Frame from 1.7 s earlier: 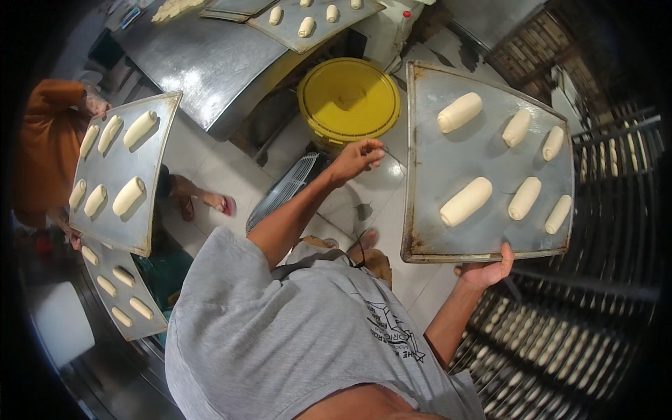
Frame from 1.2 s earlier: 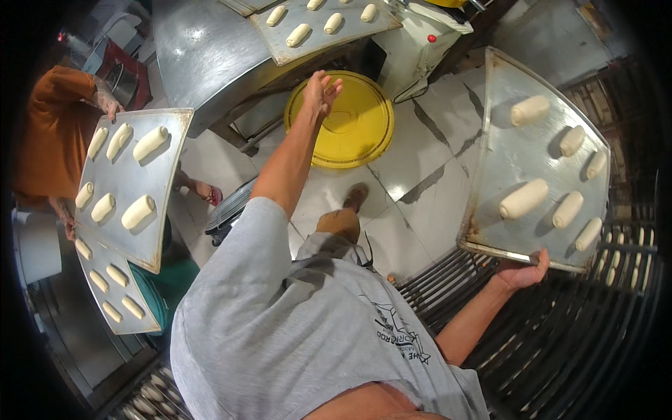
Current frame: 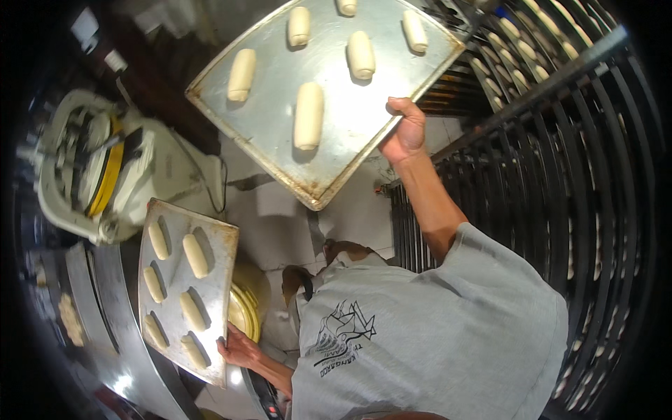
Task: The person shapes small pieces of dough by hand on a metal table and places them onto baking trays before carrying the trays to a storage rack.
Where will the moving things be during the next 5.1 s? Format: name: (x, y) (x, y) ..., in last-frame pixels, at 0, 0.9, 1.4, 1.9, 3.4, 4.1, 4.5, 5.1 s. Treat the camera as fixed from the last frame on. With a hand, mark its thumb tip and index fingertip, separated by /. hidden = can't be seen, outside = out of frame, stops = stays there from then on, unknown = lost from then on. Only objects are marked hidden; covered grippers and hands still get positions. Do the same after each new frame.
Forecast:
metal baking tray with six dough rolls: (326, 86) (372, 61) (403, 93) (405, 99) (438, 65) stops
metal baking tray with six dough rolls: (184, 289) (214, 37) (246, 8) (243, 9) (363, 88) (412, 84) (430, 75) (431, 67)
left hand: (216, 341)/(214, 328) (184, 70)/(192, 63) (197, 35)/(207, 28) (186, 34)/(197, 29) (317, 111)/(324, 114) (373, 102)/(377, 105) (397, 81)/(401, 87) (424, 70)/(428, 75)
right hand: (390, 99)/(379, 86) (381, 106)/(386, 102) (391, 130)/(395, 126) (388, 119)/(394, 120) (421, 163)/(416, 165) (444, 160)/(436, 170) (367, 181)/(367, 184) (308, 179)/(307, 186)

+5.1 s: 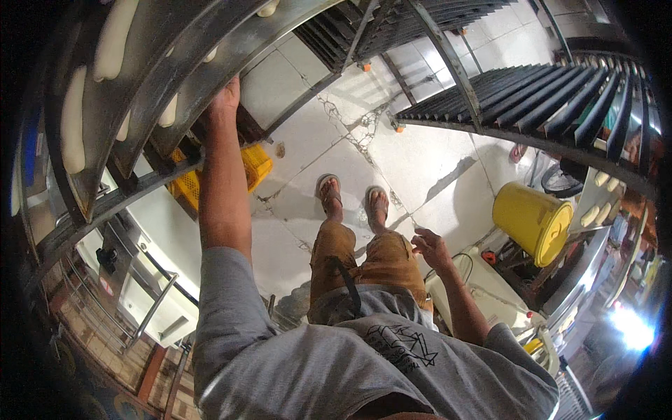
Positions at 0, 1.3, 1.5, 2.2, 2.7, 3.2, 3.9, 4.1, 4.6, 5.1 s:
left hand: (212, 64)/(216, 55) (300, 307)/(296, 297) (303, 308)/(299, 299) (372, 324)/(365, 310) (417, 304)/(404, 298) (446, 296)/(432, 292) (505, 238)/(490, 237) (527, 197)/(511, 196) (569, 132)/(560, 124) (566, 93)/(560, 88)
right hand: (415, 236)/(415, 230) (370, 325)/(364, 322) (367, 330)/(363, 330) (420, 319)/(425, 308) (469, 297)/(473, 288) (500, 280)/(500, 272) (539, 223)/(537, 216) (541, 214)/(540, 209) (543, 192)/(537, 193) (606, 218)/(606, 225)

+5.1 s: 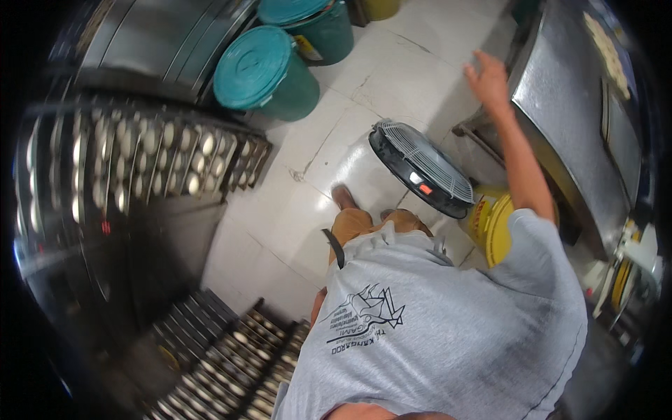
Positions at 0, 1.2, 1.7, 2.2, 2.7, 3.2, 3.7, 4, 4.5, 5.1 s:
small piece of dough: hidden hidden hidden (609, 71) (608, 72) hidden hidden hidden (595, 78) (578, 70)
small piece of dough: hidden hidden hidden (621, 99) (619, 100) (598, 72) (584, 74) (582, 77) (583, 78) (570, 101)
left hand: (331, 287)/(327, 281) (379, 49)/(385, 47) (534, 24)/(539, 25) (602, 73)/(608, 65) (605, 78)/(610, 70) (606, 80)/(611, 74) (605, 84)/(608, 77) (606, 86)/(607, 80) (589, 76)/(597, 79) (572, 77)/(584, 87)
right hand: (462, 72)/(474, 57) (525, 91)/(553, 116) (571, 92)/(586, 116) (579, 101)/(591, 114) (618, 99)/(622, 113) (592, 70)/(601, 78) (575, 74)/(585, 82) (575, 78)/(584, 85) (575, 77)/(584, 85) (563, 90)/(572, 112)

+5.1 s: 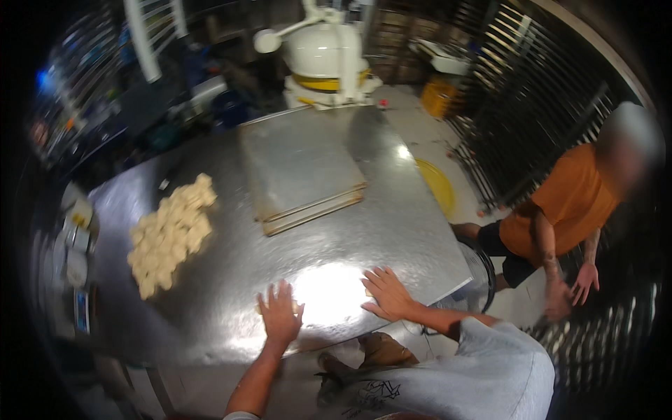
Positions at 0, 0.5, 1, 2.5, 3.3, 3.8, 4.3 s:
small piece of dough: (281, 309) (274, 306) (272, 291) (258, 276) (292, 297) (297, 295) (278, 307)
small piece of dough: (376, 290) (379, 287) (371, 244) hidden (389, 260) (402, 261) (380, 262)
left hand: (301, 307)/(286, 286) (301, 305)/(276, 284) (282, 303)/(268, 291) (289, 283)/(272, 262) (299, 262)/(289, 254) (304, 267)/(294, 267) (287, 293)/(276, 277)
right hand: (361, 303)/(363, 277) (360, 312)/(360, 280) (373, 259)/(369, 241) (347, 252)/(338, 228) (358, 236)/(357, 224) (371, 243)/(379, 238) (347, 254)/(360, 247)

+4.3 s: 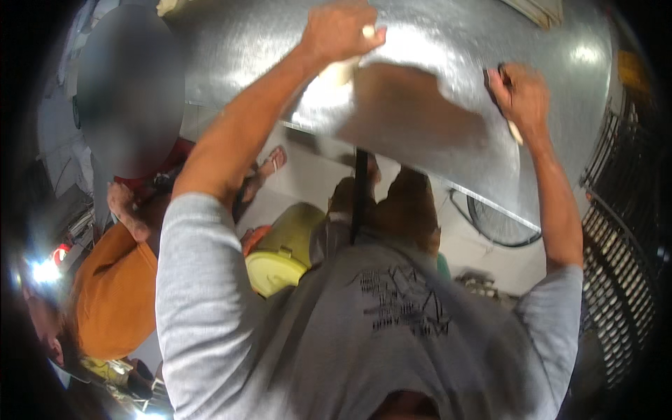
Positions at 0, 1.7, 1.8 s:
small piece of dough: (344, 61) (371, 54) (372, 60)
left hand: (369, 52)/(370, 25) (402, 65)/(383, 46) (402, 66)/(383, 44)
right hand: (485, 73)/(505, 81) (493, 110)/(515, 100) (493, 113)/(516, 101)

